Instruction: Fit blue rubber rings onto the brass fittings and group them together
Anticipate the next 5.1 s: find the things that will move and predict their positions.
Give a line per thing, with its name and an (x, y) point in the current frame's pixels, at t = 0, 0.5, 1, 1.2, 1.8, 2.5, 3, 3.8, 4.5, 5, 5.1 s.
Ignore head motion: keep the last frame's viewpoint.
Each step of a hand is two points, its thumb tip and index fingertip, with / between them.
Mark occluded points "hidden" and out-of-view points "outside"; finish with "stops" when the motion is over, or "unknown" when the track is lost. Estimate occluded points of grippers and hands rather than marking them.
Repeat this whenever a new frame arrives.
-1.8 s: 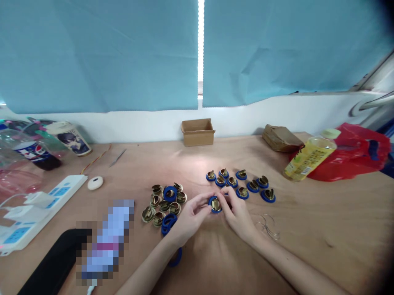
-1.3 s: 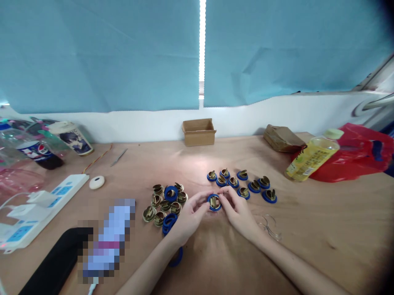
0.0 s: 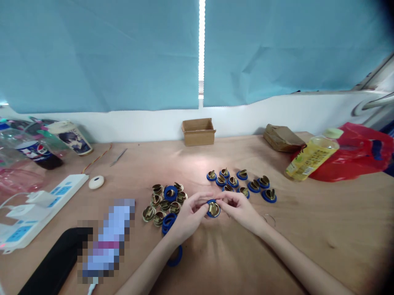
brass fitting with blue rubber ring: (213, 209) (211, 204) (212, 201) (213, 200) (214, 202) (214, 203) (214, 204) (211, 204) (210, 201) stops
left hand: (211, 206)/(216, 196) (210, 202)/(213, 194) (212, 203)/(214, 192) (214, 205)/(214, 192) (216, 210)/(216, 194) (217, 212)/(215, 194) (213, 204)/(216, 196) (210, 199)/(211, 201) (208, 197)/(210, 198) (211, 200)/(210, 198) (211, 199)/(209, 200)
right hand: (215, 201)/(212, 202) (217, 198)/(215, 196) (217, 199)/(216, 193) (218, 198)/(218, 193) (220, 201)/(219, 193) (219, 204)/(219, 194) (218, 203)/(219, 195) (214, 201)/(215, 206) (216, 200)/(215, 207) (216, 201)/(210, 197) (216, 201)/(211, 198)

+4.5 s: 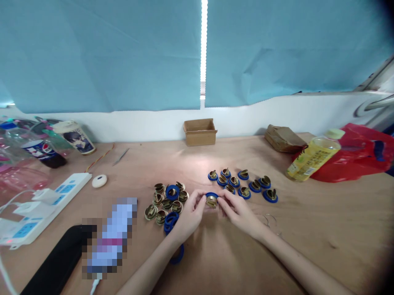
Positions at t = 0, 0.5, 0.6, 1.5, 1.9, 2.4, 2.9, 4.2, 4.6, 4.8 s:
left hand: (209, 196)/(212, 197) (212, 199)/(212, 197) (212, 198)/(211, 199) (214, 205)/(212, 195) (215, 206)/(213, 195) (216, 210)/(209, 194) (218, 210)/(214, 191) (219, 212)/(215, 194) (220, 215)/(217, 196) (220, 216)/(220, 199)
right hand: (218, 199)/(217, 206) (218, 200)/(211, 196) (217, 200)/(213, 198) (217, 203)/(214, 202) (217, 205)/(217, 206) (218, 208)/(214, 205) (221, 207)/(217, 205) (222, 210)/(215, 204) (218, 206)/(215, 197) (215, 204)/(216, 204)

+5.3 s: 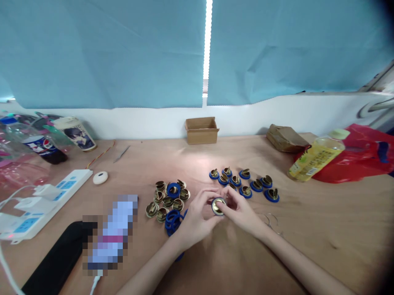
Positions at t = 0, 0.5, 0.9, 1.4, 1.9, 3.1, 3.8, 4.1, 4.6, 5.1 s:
left hand: (223, 216)/(225, 199) (219, 215)/(223, 199) (220, 215)/(223, 198) (220, 214)/(223, 200) (221, 215)/(223, 201) (215, 216)/(217, 203) (214, 216)/(216, 206) (212, 217)/(216, 209) (210, 217)/(215, 207) (211, 217)/(214, 205)
right hand: (217, 201)/(223, 203) (215, 201)/(222, 201) (216, 202)/(219, 202) (215, 204)/(212, 207) (216, 203)/(217, 209) (216, 204)/(226, 213) (216, 206)/(225, 213) (216, 209)/(223, 214) stops

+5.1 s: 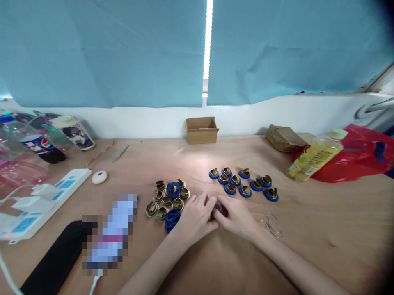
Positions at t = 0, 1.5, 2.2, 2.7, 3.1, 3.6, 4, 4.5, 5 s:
brass fitting with blue rubber ring: (217, 209) (214, 201) (217, 205) (218, 206) (218, 208) (219, 208) (220, 208) (215, 203) (210, 198)
thin wire retaining ring: hidden hidden hidden hidden hidden (264, 222) (266, 222) (224, 188) (220, 198)
left hand: (211, 217)/(214, 205) (221, 209)/(221, 198) (222, 213)/(222, 204) (223, 215)/(223, 207) (223, 216)/(224, 208) (223, 216)/(224, 207) (226, 217)/(225, 207) (224, 209)/(226, 200) (219, 203)/(219, 199)
right hand: (216, 209)/(221, 213) (232, 188)/(237, 199) (269, 220)/(268, 215) (266, 220)/(264, 216) (264, 220)/(265, 216) (264, 219)/(269, 219) (267, 214)/(268, 221) (229, 190)/(224, 186) (219, 198)/(217, 200)

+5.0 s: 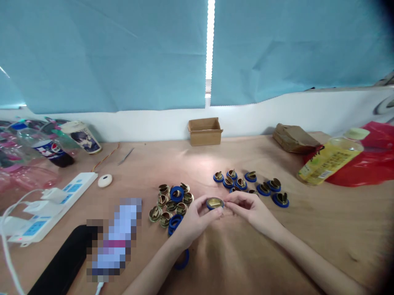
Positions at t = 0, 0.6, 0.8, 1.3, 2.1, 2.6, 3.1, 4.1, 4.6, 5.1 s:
brass fitting with blue rubber ring: (214, 204) (219, 208) (218, 208) (221, 212) (224, 215) (224, 215) (224, 215) (226, 216) (226, 215) (230, 219)
thin wire retaining ring: (225, 203) (231, 198) (233, 196) (230, 205) (228, 210) (228, 211) (228, 211) hidden hidden hidden
left hand: (224, 210)/(224, 205) (226, 219)/(226, 205) (224, 216)/(224, 200) (229, 222)/(220, 202) (231, 226)/(224, 208) (230, 226)/(224, 208) (231, 226)/(225, 208) (217, 220)/(230, 212) (215, 220)/(230, 212) (218, 221)/(234, 215)
right hand: (225, 205)/(222, 205) (231, 194)/(233, 202) (233, 191)/(240, 204) (231, 198)/(234, 212) (228, 205)/(232, 217) (228, 205)/(233, 218) (227, 207)/(231, 218) (225, 224)/(230, 234) (223, 223)/(226, 233) (225, 224)/(226, 233)

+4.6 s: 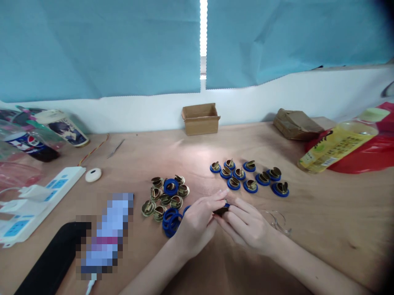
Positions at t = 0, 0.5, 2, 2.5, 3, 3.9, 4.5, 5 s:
brass fitting with blue rubber ring: (222, 209) (227, 214) (221, 209) (217, 209) (216, 211) (219, 188) (219, 184) (219, 183)
left hand: (210, 215)/(227, 206) (214, 217)/(231, 211) (227, 218)/(226, 199) (218, 213)/(218, 202) (213, 216)/(214, 212) (211, 201)/(211, 206) (175, 181)/(172, 178) (173, 181)/(175, 181)
right hand: (219, 218)/(222, 228) (221, 219)/(223, 229) (220, 203)/(226, 199) (226, 192)/(228, 195) (217, 213)/(217, 215) (223, 187)/(225, 193) (222, 182)/(222, 183) (195, 211)/(189, 207)

